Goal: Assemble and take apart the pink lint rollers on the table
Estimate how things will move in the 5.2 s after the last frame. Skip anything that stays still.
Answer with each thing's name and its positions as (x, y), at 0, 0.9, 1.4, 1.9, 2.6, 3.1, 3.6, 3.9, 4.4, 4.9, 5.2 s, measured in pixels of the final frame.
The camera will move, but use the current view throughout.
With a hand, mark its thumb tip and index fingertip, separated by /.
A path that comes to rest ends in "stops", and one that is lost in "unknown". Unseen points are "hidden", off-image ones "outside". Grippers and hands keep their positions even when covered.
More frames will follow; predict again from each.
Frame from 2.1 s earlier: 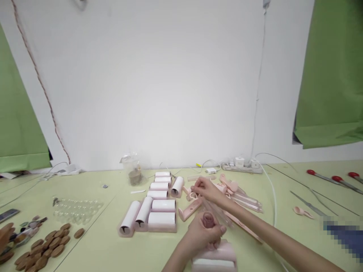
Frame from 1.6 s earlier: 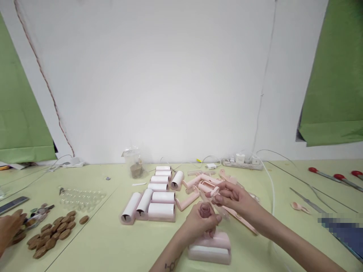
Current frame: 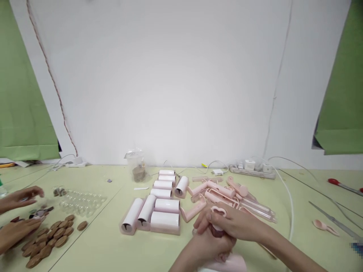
pink lint roller with clear handle: (223, 264) hidden hidden outside (222, 259) (250, 176) (253, 178) stops
pink handle cap with loop: (218, 211) (221, 217) (222, 220) (221, 217) (227, 208) (252, 155) stops
white adhesive roll: (165, 220) (165, 220) (165, 220) (165, 220) (165, 220) (165, 220) (165, 220) (166, 222) (175, 215) (255, 231) (257, 232)
clear plastic roller cover: (165, 230) (165, 230) (165, 230) (165, 230) (165, 230) (165, 230) (165, 230) (165, 231) (175, 226) (244, 224) (248, 224)

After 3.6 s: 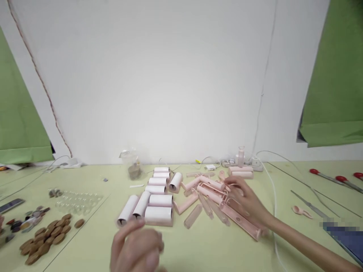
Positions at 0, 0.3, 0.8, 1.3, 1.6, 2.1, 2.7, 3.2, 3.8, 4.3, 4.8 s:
white adhesive roll: (158, 214) (159, 216) (168, 209) (239, 219) (241, 220) (252, 215) (232, 207) (240, 240) (241, 243) (210, 205) (235, 218)
clear plastic roller cover: (159, 223) (158, 224) (167, 219) (228, 213) (231, 213) (220, 230) (213, 240) stops
small pink end plug: hidden hidden hidden hidden hidden hidden (215, 205) (222, 205) (225, 212) hidden hidden
left hand: (153, 246)/(154, 236) (152, 217)/(152, 212) (164, 214)/(153, 211) (236, 196)/(226, 191) (236, 195)/(224, 186) (211, 233)/(200, 208) (217, 198)/(217, 195) (220, 209)/(223, 200) (231, 221)/(232, 208) (203, 204)/(200, 193) (238, 244)/(237, 235)
right hand: (230, 184)/(225, 181) (162, 223)/(162, 211) (171, 216)/(172, 198) (247, 202)/(231, 205) (248, 202)/(232, 205) (255, 202)/(242, 196) (233, 194)/(226, 193) (224, 221)/(221, 222) (226, 227)/(219, 222) (237, 201)/(220, 200) (232, 233)/(232, 192)

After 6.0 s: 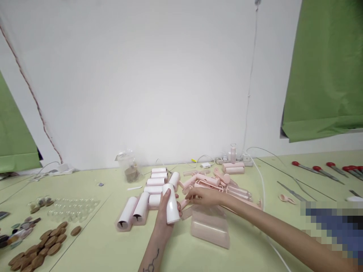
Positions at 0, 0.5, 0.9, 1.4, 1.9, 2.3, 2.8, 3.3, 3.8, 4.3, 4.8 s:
white adhesive roll: (171, 204) (165, 203) (179, 194) (209, 209) (214, 215) (202, 213) (216, 244) (214, 247) (221, 215) (208, 229) (211, 240)
clear plastic roller cover: (210, 230) (210, 230) (210, 230) (210, 230) (210, 230) (210, 230) (210, 230) (210, 230) (213, 232) (212, 242) (212, 244)
pink roller housing: (185, 203) (183, 204) (212, 187) (223, 216) (223, 221) (209, 222) (228, 249) (225, 239) (223, 204) (207, 217) (209, 228)
left hand: (171, 190)/(172, 191) (163, 188)/(167, 188) (176, 181)/(175, 182) (207, 190)/(205, 187) (214, 194)/(208, 187) (217, 231)/(211, 199) (222, 263)/(222, 226) (212, 264)/(226, 242) (217, 245)/(203, 195) (206, 245)/(185, 202) (207, 250)/(194, 209)
right hand: (194, 203)/(186, 202) (188, 203)/(185, 201) (209, 178)/(201, 177) (220, 197)/(209, 193) (221, 200)/(213, 193) (220, 217)/(212, 208) (229, 252)/(220, 245) (239, 257)/(230, 243) (221, 201)/(218, 197) (205, 218)/(202, 213) (201, 206)/(201, 211)

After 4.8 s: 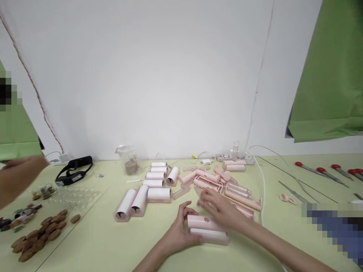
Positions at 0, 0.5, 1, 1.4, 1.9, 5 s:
clear pink handle tube: (180, 193) (201, 189) (208, 206) (208, 207) (206, 208) (213, 211)
left hand: (203, 244)/(192, 204) (203, 242)/(194, 208) (203, 244)/(194, 207) (205, 248)/(198, 217) (203, 244)/(197, 211) (235, 212)/(222, 216)
right hand: (199, 201)/(199, 206) (197, 191)/(192, 184) (210, 201)/(206, 191) (207, 205)/(209, 202) (205, 210)/(207, 210) (197, 165)/(197, 163)

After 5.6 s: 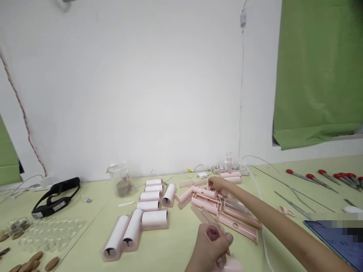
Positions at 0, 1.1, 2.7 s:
pink roller housing: (230, 265) outside (226, 269)
pink handle cap with loop: (212, 185) (213, 217) (210, 218)
left hand: (231, 232)/(223, 246) (235, 239)/(224, 239) (230, 247)/(221, 236)
right hand: (206, 185)/(205, 183) (209, 218)/(214, 231) (200, 221)/(196, 232)

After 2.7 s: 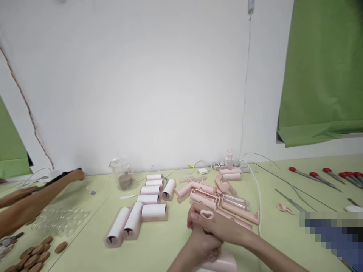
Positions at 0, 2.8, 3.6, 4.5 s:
pink roller housing: (220, 261) (241, 178) stops
pink handle cap with loop: (206, 214) (242, 155) stops
white roll in clear cover: (154, 212) (178, 232) (222, 228) (206, 242)
left hand: (226, 242)/(218, 231) (185, 234)/(176, 220) (211, 208)/(209, 202) (190, 229)/(197, 218)

